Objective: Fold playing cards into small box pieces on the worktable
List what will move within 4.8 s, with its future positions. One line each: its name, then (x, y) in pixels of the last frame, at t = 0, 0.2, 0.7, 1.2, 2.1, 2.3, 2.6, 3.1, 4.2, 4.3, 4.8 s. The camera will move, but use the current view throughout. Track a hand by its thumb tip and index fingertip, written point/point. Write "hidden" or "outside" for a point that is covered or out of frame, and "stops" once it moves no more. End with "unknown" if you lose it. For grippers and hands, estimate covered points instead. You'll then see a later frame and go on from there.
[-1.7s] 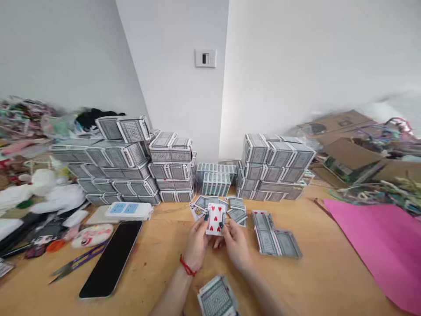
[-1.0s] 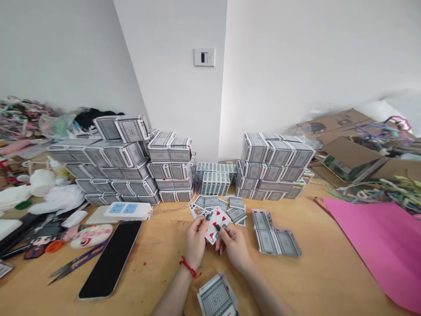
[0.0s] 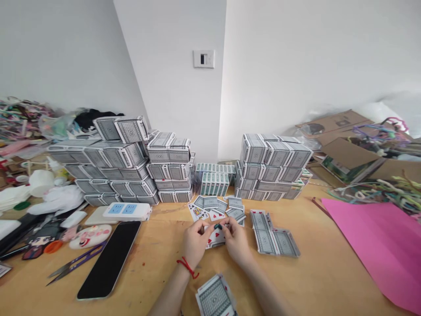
right hand: (222, 225)/(220, 227) (222, 224)/(221, 226) (222, 228)/(220, 231) (223, 227)/(220, 228) (225, 229)/(224, 231) (223, 226)/(223, 230) (223, 223)/(223, 227) (221, 224)/(220, 226) (213, 232)/(216, 238) (213, 231)/(217, 239) (222, 223)/(223, 226)

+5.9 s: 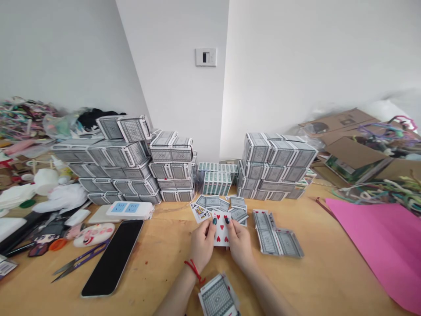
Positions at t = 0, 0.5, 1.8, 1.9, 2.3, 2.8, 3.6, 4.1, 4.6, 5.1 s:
five of hearts playing card: (222, 228) (219, 222) (220, 216) (221, 216) (222, 219) (217, 227) (222, 235) (222, 233) (222, 224) (222, 220)

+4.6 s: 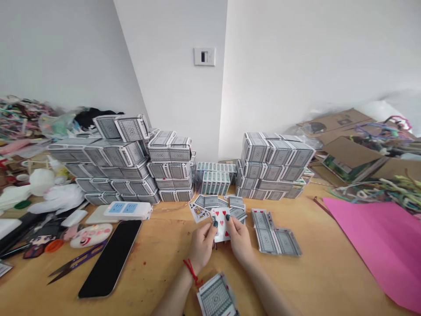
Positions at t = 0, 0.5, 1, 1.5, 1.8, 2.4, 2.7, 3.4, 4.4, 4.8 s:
left hand: (217, 226)/(215, 240) (217, 226)/(215, 240) (215, 226)/(215, 237) (215, 224)/(212, 238) (212, 221)/(211, 234) (209, 222)/(211, 218) (209, 222)/(211, 221) (212, 224)/(210, 218) (208, 219)/(207, 213) (207, 222)/(206, 211)
right hand: (228, 218)/(227, 231) (228, 218)/(225, 230) (226, 219)/(225, 233) (225, 219)/(222, 234) (223, 223)/(223, 235) (223, 221)/(224, 227) (222, 222)/(221, 223) (224, 221)/(221, 223) (224, 220)/(223, 222) (222, 224)/(222, 212)

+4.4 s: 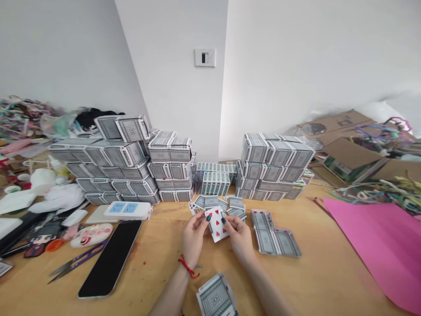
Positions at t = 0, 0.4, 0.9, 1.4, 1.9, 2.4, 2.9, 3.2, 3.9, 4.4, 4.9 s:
five of hearts playing card: (216, 224) (215, 225) (215, 224) (214, 224) (222, 218) (222, 217) (218, 220) (215, 223) (217, 228) stops
left hand: (208, 219)/(207, 213) (207, 222)/(206, 211) (207, 224)/(208, 210) (208, 223)/(206, 209) (216, 228)/(214, 214) (215, 227)/(214, 214) (210, 222)/(210, 211) stops
right hand: (224, 221)/(223, 222) (222, 225)/(221, 213) (222, 225)/(222, 211) (222, 224)/(222, 211) (228, 220)/(231, 206) (228, 219)/(231, 206) (225, 222)/(227, 208) (222, 224)/(222, 210) (226, 220)/(224, 220) stops

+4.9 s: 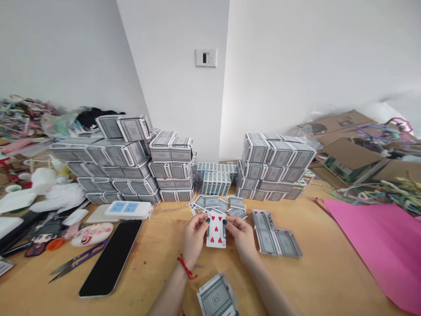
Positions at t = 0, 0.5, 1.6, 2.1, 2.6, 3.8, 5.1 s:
five of hearts playing card: (216, 230) (216, 232) (220, 234) (219, 234) (218, 239) (214, 241) (218, 237)
left hand: (209, 222)/(209, 218) (211, 222)/(211, 222) (215, 225)/(215, 226) (214, 228)/(215, 226) (212, 229)/(215, 228) stops
right hand: (225, 222)/(224, 221) (225, 222)/(224, 222) (226, 223)/(225, 221) (225, 224)/(225, 222) (223, 228)/(223, 228) (221, 230)/(220, 227) (223, 229)/(224, 229)

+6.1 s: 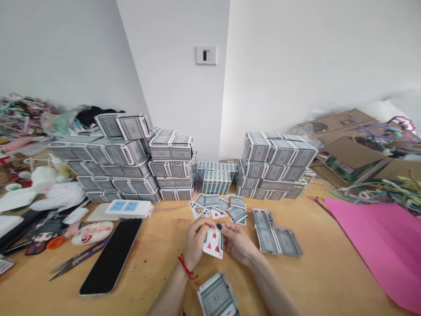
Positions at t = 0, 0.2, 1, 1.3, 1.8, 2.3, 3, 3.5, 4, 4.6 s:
left hand: (210, 227)/(216, 230) (210, 225)/(215, 216) (213, 222)/(212, 227) (213, 222)/(212, 228) (214, 224)/(215, 227) stops
right hand: (220, 227)/(221, 233) (221, 224)/(222, 230) (219, 225)/(219, 231) (218, 227)/(218, 232) (219, 226)/(217, 230) (221, 224)/(219, 227) stops

